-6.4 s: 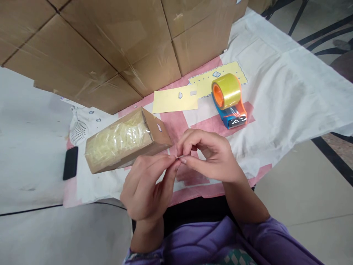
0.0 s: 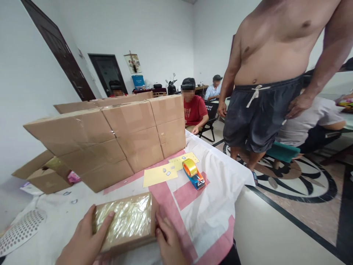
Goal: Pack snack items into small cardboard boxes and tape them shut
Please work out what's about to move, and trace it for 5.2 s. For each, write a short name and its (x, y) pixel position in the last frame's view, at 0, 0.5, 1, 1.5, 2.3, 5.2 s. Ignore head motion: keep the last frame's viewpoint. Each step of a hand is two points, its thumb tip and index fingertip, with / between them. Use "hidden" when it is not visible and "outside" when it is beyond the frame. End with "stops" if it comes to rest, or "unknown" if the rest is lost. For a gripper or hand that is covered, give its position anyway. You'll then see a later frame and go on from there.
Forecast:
taped cardboard box: (125, 222) (127, 222) (126, 223) (126, 223) (126, 224) (190, 127)
right hand: (156, 228)/(156, 214) (154, 236)/(153, 216) (155, 245)/(154, 214) (156, 249)/(154, 215) (159, 209)/(158, 198) (206, 179)/(207, 175)

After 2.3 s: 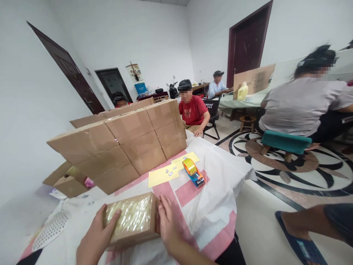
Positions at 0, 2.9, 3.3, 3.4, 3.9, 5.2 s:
taped cardboard box: (132, 220) (184, 129) (184, 129) (184, 129) (184, 129) hidden
cardboard box with notched flaps: (69, 181) hidden (144, 202) (151, 202) (150, 208) (176, 191)
right hand: (160, 206)/(159, 196) (202, 176)/(204, 172) (168, 202)/(167, 174) (168, 203)/(166, 174) (163, 205)/(157, 192) unknown

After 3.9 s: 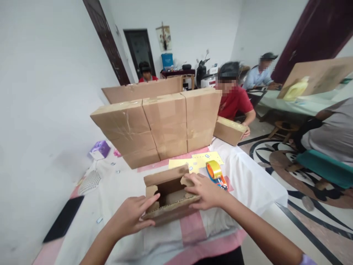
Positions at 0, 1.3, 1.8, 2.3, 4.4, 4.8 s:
cardboard box with notched flaps: (170, 196) (192, 185) (192, 185) (163, 196) (161, 199) (163, 190)
purple packet: (100, 150) hidden hidden (104, 167) hidden (175, 191)

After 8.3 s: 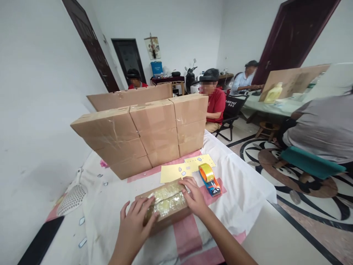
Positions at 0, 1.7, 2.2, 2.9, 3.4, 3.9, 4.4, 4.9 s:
cardboard box with notched flaps: (164, 205) (192, 196) (192, 196) (192, 196) (192, 196) (159, 207) (162, 205) (165, 208)
orange and blue tape dispenser with yellow tape: (209, 179) (217, 204) (261, 264) (222, 187) stops
right hand: (182, 191)/(177, 181) (239, 185)/(225, 190) (295, 244)/outside (220, 176)/(220, 179) (186, 217)/(184, 214) (169, 191)/(170, 193) (189, 168)/(191, 160) (185, 169)/(184, 167)

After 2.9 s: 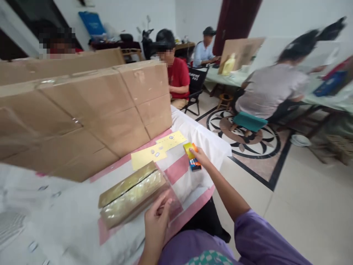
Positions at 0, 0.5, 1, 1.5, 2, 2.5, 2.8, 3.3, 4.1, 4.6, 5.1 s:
cardboard box with notched flaps: (134, 195) (134, 195) (134, 195) (137, 191) (141, 192) stops
small blue-bordered white label: (157, 154) (157, 154) (157, 154) (157, 154) (157, 154) (152, 151) (150, 147) (142, 149) (155, 151) (162, 150) (170, 142)
left hand: (172, 199)/(168, 192) (159, 198)/(149, 186) (146, 201)/(141, 188) (147, 204)/(146, 191) (147, 216)/(149, 203) (147, 213)/(148, 200) (139, 212)/(144, 203) (140, 148)/(140, 152) (153, 151)/(154, 150) (155, 157)/(161, 156) (159, 155)/(162, 154)
right hand: (189, 148)/(189, 150) (156, 196)/(154, 194) (139, 177)/(140, 178) (158, 148)/(159, 139) (157, 150)/(156, 148) (154, 149)/(151, 149) (150, 148)/(150, 148) (141, 150)/(144, 153) (156, 149)/(157, 153) (163, 144)/(166, 153) (172, 141)/(172, 145)

